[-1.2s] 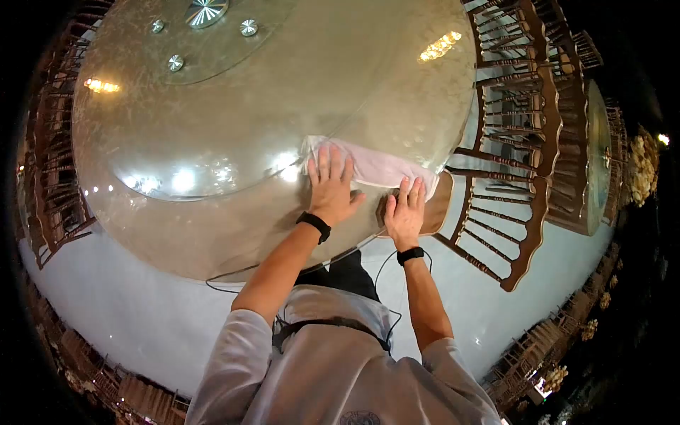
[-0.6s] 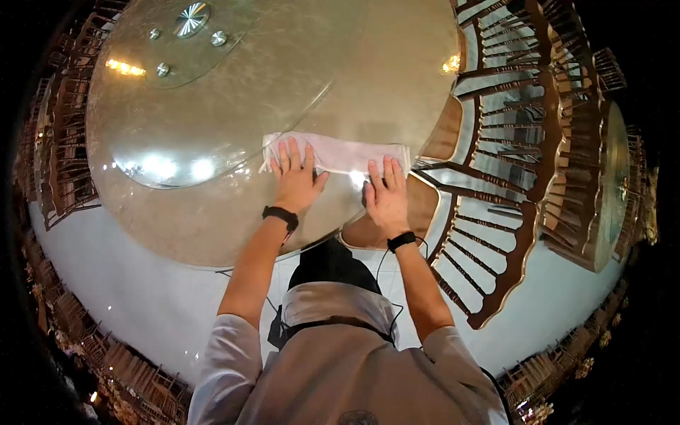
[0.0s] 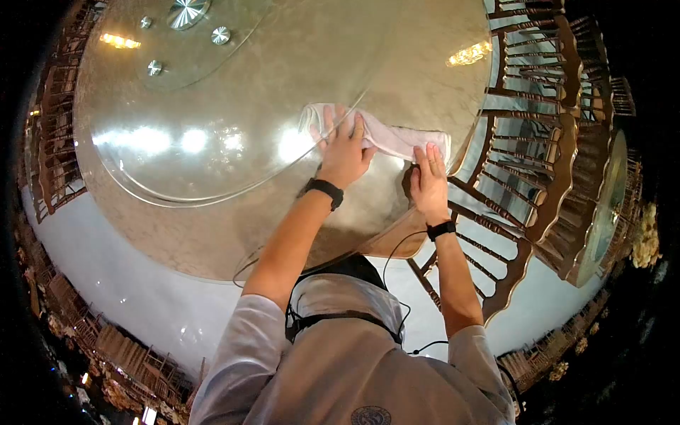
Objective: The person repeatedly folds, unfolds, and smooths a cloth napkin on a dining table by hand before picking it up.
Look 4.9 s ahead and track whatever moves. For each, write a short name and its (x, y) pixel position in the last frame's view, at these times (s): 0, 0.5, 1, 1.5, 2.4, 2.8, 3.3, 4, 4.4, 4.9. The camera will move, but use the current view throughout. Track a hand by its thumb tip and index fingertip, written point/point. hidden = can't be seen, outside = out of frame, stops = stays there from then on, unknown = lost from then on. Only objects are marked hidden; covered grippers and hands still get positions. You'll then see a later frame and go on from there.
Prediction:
pale pink cloth napkin: (377, 134) (377, 133) (361, 205) (413, 312) (443, 332) (450, 335) (520, 296) (528, 315) (561, 307) (565, 299)
left hand: (372, 150)/(357, 118) (367, 147)/(361, 117) (339, 215)/(344, 194) (391, 319)/(396, 309) (485, 336)/(486, 332) (481, 334)/(484, 331) (485, 337)/(483, 333) (529, 311)/(527, 304) (560, 316)/(553, 315) (570, 294)/(565, 293)
right hand: (420, 172)/(419, 149) (419, 168)/(419, 153) (388, 233)/(392, 221) (409, 328)/(408, 327) (435, 346)/(436, 342) (456, 338)/(454, 337) (521, 296)/(520, 293) (533, 314)/(529, 314) (557, 314)/(555, 312) (566, 302)/(565, 300)

